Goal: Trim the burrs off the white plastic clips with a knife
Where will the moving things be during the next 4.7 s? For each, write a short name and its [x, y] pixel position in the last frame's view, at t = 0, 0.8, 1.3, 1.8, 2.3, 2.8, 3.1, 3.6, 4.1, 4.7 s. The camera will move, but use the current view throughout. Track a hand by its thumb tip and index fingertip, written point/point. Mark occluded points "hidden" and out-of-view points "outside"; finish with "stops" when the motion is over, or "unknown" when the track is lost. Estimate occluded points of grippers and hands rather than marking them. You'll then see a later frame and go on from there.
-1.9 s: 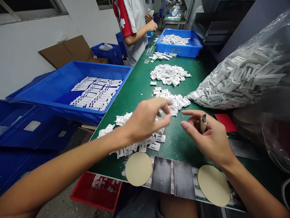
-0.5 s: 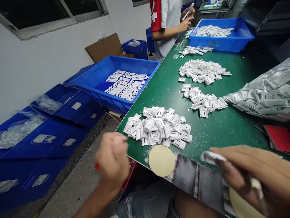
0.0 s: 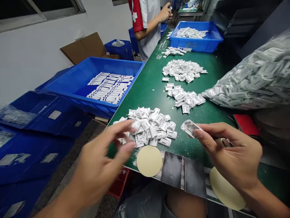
small metal trimming knife: [226, 143] [202, 132] [200, 134] [199, 134] [199, 137] [199, 142] [212, 137] [208, 137] [204, 137] [204, 141]
white plastic clip: [190, 128] [185, 123] [189, 129] [188, 129] [189, 128] [188, 129] [190, 126] [195, 130] stops
left hand: [132, 142]/[131, 121] [190, 120]/[193, 116] [195, 126]/[199, 122] [193, 127]/[199, 121] [192, 127]/[199, 121] [193, 127]/[196, 121] [193, 126]/[196, 119] [191, 119]/[197, 123] [193, 123]/[200, 127] [193, 122]/[199, 126]
right hand: [193, 131]/[193, 128] [193, 135]/[196, 129] [187, 137]/[207, 139] [188, 136]/[209, 142] [188, 139]/[213, 144] [186, 141]/[210, 147] [192, 132]/[193, 140] [191, 144]/[202, 138] [193, 143]/[207, 141] [191, 143]/[213, 147]

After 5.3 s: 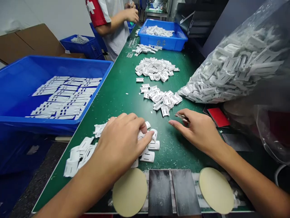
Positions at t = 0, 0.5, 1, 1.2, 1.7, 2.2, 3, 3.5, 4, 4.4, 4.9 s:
small metal trimming knife: [181, 117] [183, 139] [214, 152] [210, 159] [191, 150] [184, 153] [184, 166] [187, 185] [179, 155] [179, 154] [179, 158]
white plastic clip: [165, 111] [165, 128] [177, 138] [174, 145] [168, 148] [171, 157] [171, 157] [169, 141] [164, 150] stops
left hand: [149, 130]/[142, 135] [161, 130]/[162, 124] [135, 180]/[134, 181] [146, 198]/[162, 166] [165, 140]/[169, 145] [169, 147]/[175, 152] [168, 146]/[174, 151] [165, 140]/[173, 124] [166, 142]/[172, 137] [166, 142]/[172, 135] [167, 140]/[171, 134]
right hand: [171, 122]/[177, 118] [167, 132]/[171, 137] [184, 143]/[187, 151] [178, 147]/[180, 154] [193, 156]/[181, 149] [172, 179]/[186, 155] [172, 179]/[193, 168] [171, 166]/[172, 144] [164, 172]/[187, 157] [165, 171]/[191, 158] [165, 169]/[191, 160]

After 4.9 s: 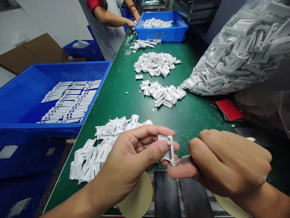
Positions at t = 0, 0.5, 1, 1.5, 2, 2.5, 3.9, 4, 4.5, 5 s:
small metal trimming knife: [185, 160] [183, 112] [172, 112] [194, 158] [190, 156] [214, 150] [180, 150] [180, 151] [181, 161] [190, 156]
white plastic clip: hidden hidden hidden [156, 140] [169, 142] [182, 143] [163, 150] [163, 150] [164, 150] [166, 154]
left hand: [169, 140]/[174, 133] [146, 135]/[158, 129] [150, 129]/[158, 119] [158, 132]/[167, 125] [155, 137]/[165, 132] unknown
right hand: [170, 172]/[199, 161] [176, 115]/[178, 108] [170, 112]/[171, 109] [170, 145]/[169, 141] [173, 150]/[180, 161] [184, 146]/[185, 152] [166, 170]/[191, 155] [166, 170]/[191, 156] [167, 174]/[193, 163] [175, 152]/[176, 171]

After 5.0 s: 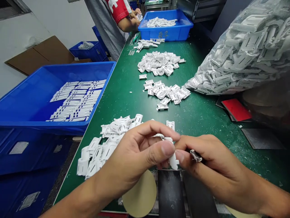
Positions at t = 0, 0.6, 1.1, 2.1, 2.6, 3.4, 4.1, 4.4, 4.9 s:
small metal trimming knife: [196, 156] [189, 155] [186, 152] [194, 177] [178, 126] [175, 117] [194, 154] [198, 154] [203, 194]
white plastic clip: [172, 154] [175, 158] [175, 159] [171, 156] hidden hidden hidden hidden hidden
white plastic clip: [162, 107] [162, 107] [162, 107] [162, 107] [162, 107] [167, 109] [163, 137] [172, 139] [175, 167]
left hand: [170, 140]/[175, 139] [174, 141]/[177, 148] [173, 140]/[177, 148] [169, 137]/[171, 143] [166, 146]/[174, 144] [157, 129]/[161, 119] [163, 140]/[177, 126] [167, 143]/[175, 134] [162, 162]/[163, 179]
right hand: [180, 152]/[181, 171] [177, 174]/[196, 155] [177, 172]/[195, 155] [180, 187]/[207, 174] [174, 129]/[172, 124] [178, 117]/[173, 115] [179, 140]/[175, 136] [177, 142]/[174, 141] [179, 163]/[183, 179]

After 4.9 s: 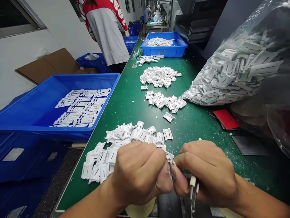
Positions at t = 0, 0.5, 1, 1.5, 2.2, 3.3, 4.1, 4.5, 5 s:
small metal trimming knife: [193, 188] [206, 152] [183, 143] [180, 155] [180, 156] [188, 156] [179, 157] [180, 155] [178, 161]
white plastic clip: [170, 161] [186, 144] [166, 146] [168, 147] [168, 146] [162, 149] [168, 152] stops
left hand: [161, 162]/[162, 177] [178, 207]/[154, 203] [165, 142]/[172, 135] [171, 145]/[173, 141] [170, 143]/[172, 140] [163, 134]/[166, 156] [171, 141]/[176, 158] [173, 141]/[182, 156] [171, 141]/[181, 157]
right hand: [175, 163]/[178, 176] [186, 143]/[194, 154] [183, 147]/[174, 141] [168, 170]/[189, 160] [170, 165]/[192, 161] [173, 163]/[181, 162] [167, 172]/[182, 161] [166, 172]/[182, 161] [167, 173]/[183, 164]

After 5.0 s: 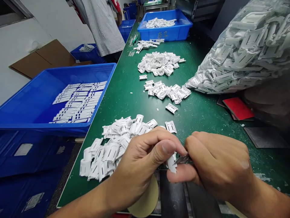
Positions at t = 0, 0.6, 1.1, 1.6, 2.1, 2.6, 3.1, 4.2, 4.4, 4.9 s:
small metal trimming knife: [184, 160] [195, 173] [175, 117] [179, 106] [191, 109] [216, 155] [196, 160] [207, 173] [195, 137] [184, 149]
white plastic clip: [171, 108] [171, 108] [171, 108] [178, 108] [177, 109] hidden hidden hidden hidden hidden
left hand: [176, 138]/[189, 157] [158, 128]/[171, 142] [166, 135]/[169, 129] [175, 151]/[177, 143] [176, 154]/[177, 152] [172, 142]/[180, 128] [167, 140]/[170, 132] [177, 154]/[179, 133] [162, 128]/[171, 120] [174, 140]/[175, 133]
right hand: [170, 175]/[189, 162] [179, 194]/[205, 175] [173, 119]/[172, 116] [181, 109]/[176, 100] [185, 114]/[187, 112] [187, 148]/[182, 139] [176, 147]/[178, 154] [180, 151]/[184, 158] [185, 148]/[175, 127] [170, 165]/[192, 153]

